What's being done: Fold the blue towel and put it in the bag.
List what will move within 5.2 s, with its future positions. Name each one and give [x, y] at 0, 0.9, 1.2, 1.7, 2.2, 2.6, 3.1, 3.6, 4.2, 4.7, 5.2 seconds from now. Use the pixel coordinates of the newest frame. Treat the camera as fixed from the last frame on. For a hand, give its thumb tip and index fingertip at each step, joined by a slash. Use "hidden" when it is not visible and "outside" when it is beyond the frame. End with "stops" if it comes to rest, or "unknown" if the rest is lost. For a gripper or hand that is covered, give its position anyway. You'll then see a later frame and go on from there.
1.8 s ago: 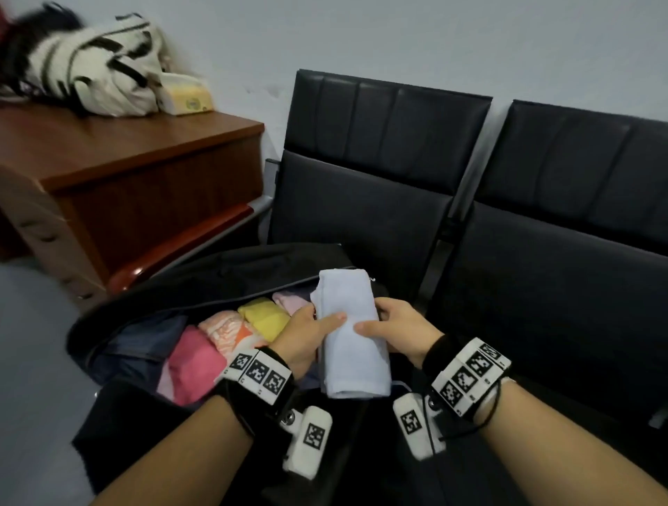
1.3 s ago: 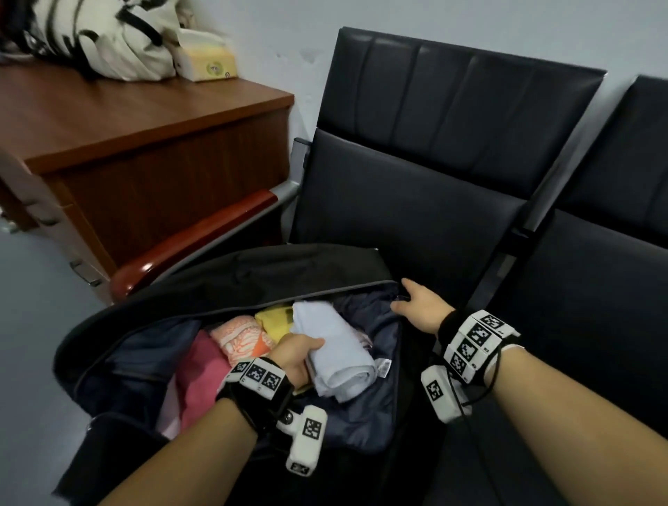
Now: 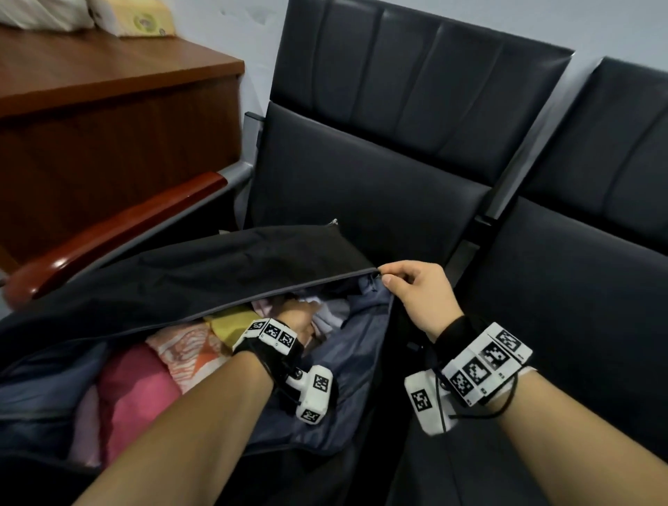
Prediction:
light blue towel: [326, 313] [309, 325] stops
left hand: [318, 305]/[319, 302] outside outside outside outside outside outside outside outside [513, 500]/outside outside
right hand: [386, 276]/[378, 270] outside outside outside outside outside outside outside outside outside outside

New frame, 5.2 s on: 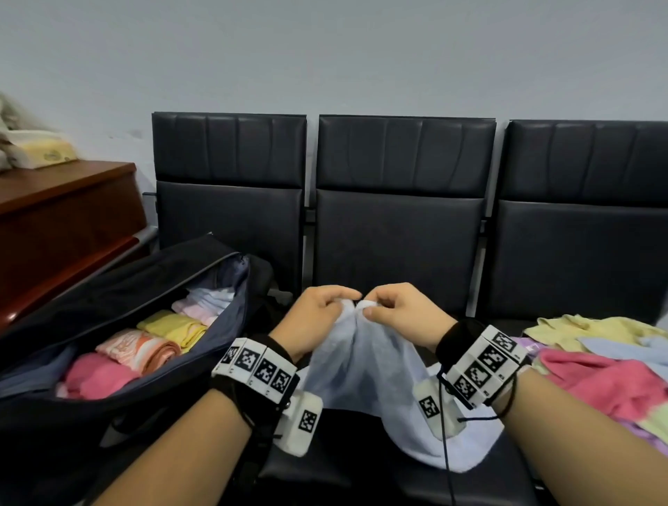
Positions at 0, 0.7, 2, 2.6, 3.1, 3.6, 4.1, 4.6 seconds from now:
light blue towel: [381, 376] [355, 360] [356, 362] [357, 364] [338, 344] [357, 320] [370, 339] [380, 320]
left hand: [342, 306]/[361, 297] [289, 260]/[291, 263] [367, 303]/[382, 298] [364, 304]/[365, 306] [276, 239]/[278, 239] [256, 252]/[256, 254] [262, 249]/[261, 242] [282, 242]/[291, 238]
right hand: [365, 311]/[364, 316] [410, 331]/[409, 338] [379, 310]/[379, 310] [376, 323]/[382, 327] [414, 364]/[424, 356] [452, 277]/[451, 280] [482, 264]/[478, 259] [482, 248]/[477, 249]

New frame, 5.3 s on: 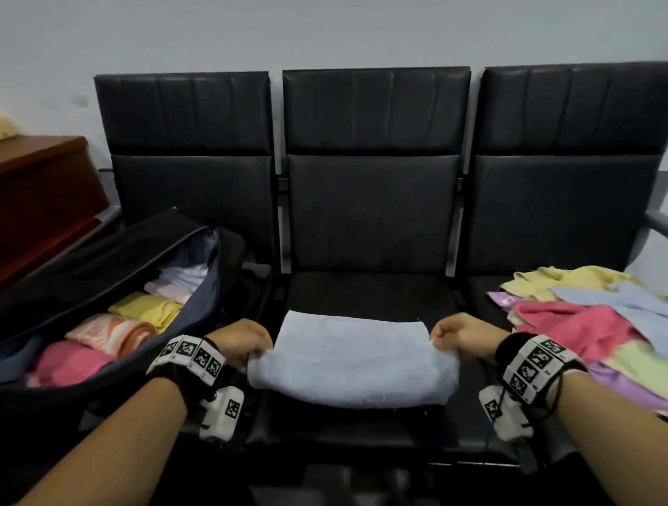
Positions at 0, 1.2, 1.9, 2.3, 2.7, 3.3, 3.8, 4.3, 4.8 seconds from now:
light blue towel: [353, 362] [355, 345] [324, 341] [329, 346] [323, 347] [323, 338] [324, 338] [330, 341] [332, 347]
left hand: [259, 353]/[268, 354] [282, 348]/[290, 339] [310, 333]/[316, 339] [306, 350]/[306, 330] [290, 353]/[291, 329] [334, 390]/[325, 364] [310, 355]/[315, 363] [298, 356]/[300, 353] [302, 339]/[300, 337]
right hand: [434, 344]/[434, 347] [421, 352]/[433, 350] [336, 320]/[330, 315] [355, 342]/[347, 333] [357, 370]/[348, 366] [349, 366]/[340, 366] [347, 380]/[331, 355] [362, 344]/[359, 341] [358, 346]/[368, 334]

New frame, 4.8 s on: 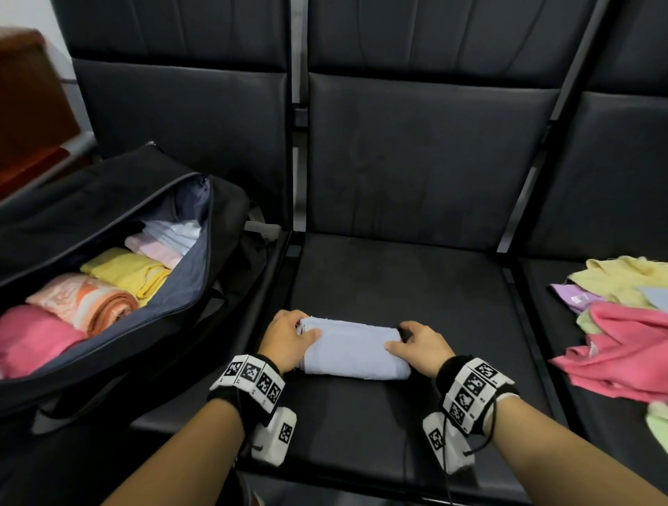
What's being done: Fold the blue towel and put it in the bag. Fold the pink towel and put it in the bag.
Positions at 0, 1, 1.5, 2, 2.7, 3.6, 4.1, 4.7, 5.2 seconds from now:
light blue towel: [354, 349] [334, 296] [187, 266] [171, 274] [176, 259] [149, 247] stops
pink towel: [620, 353] [620, 353] [620, 353] [620, 353] [620, 353] [620, 353] [620, 353] [648, 349] [655, 349]
left hand: [315, 330]/[313, 326] [348, 331]/[344, 254] [166, 254]/[165, 228] [123, 255]/[147, 264] [146, 253]/[141, 251] [447, 251]/[463, 242] [612, 349]/[644, 350] [599, 375]/[611, 377] [610, 375]/[616, 345]
right hand: [385, 344]/[396, 325] [335, 291]/[318, 269] [168, 198]/[183, 162] [149, 263]/[157, 238] [173, 249]/[176, 236] [538, 238]/[544, 226] outside outside/[651, 364] [648, 363]/[629, 353]

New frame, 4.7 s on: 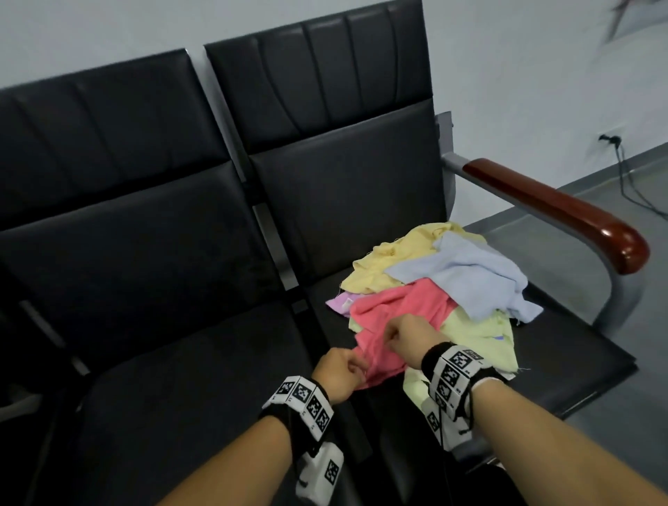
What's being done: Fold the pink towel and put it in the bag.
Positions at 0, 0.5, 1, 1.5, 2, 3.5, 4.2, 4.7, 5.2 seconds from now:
pink towel: [395, 323] [391, 324] [303, 374] outside outside outside outside outside outside
left hand: [356, 375]/[368, 369] [354, 374]/[354, 343] [238, 347]/[220, 352] outside outside outside outside outside outside
right hand: [394, 338]/[383, 343] [374, 348]/[363, 345] [245, 346]/[247, 346] outside outside outside [107, 443]/[90, 447] outside outside

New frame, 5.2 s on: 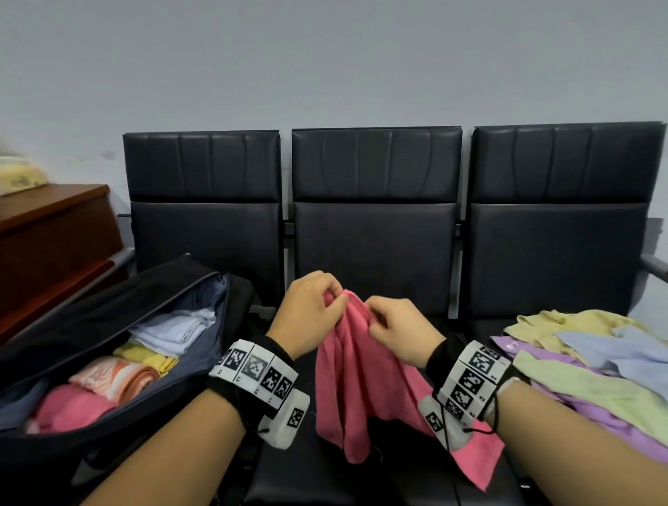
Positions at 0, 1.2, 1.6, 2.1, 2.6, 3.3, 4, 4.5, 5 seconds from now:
pink towel: [371, 381] [354, 381] [365, 385] [369, 398] [371, 395] [354, 387] [355, 398] [355, 395] [323, 366]
left hand: [343, 295]/[338, 303] [307, 291]/[323, 294] [319, 362]/[332, 360] [344, 373]/[341, 363] [343, 365]/[348, 365] [341, 336]/[343, 324] [355, 330]/[354, 330] [351, 329]/[359, 326] [265, 259]/[276, 253]
right hand: [372, 324]/[363, 327] [395, 313]/[372, 306] [423, 335]/[397, 330] [412, 362]/[403, 358] [397, 343]/[401, 344] [367, 339]/[364, 341] [353, 334]/[358, 338] [352, 331]/[350, 336] [390, 387]/[399, 385]

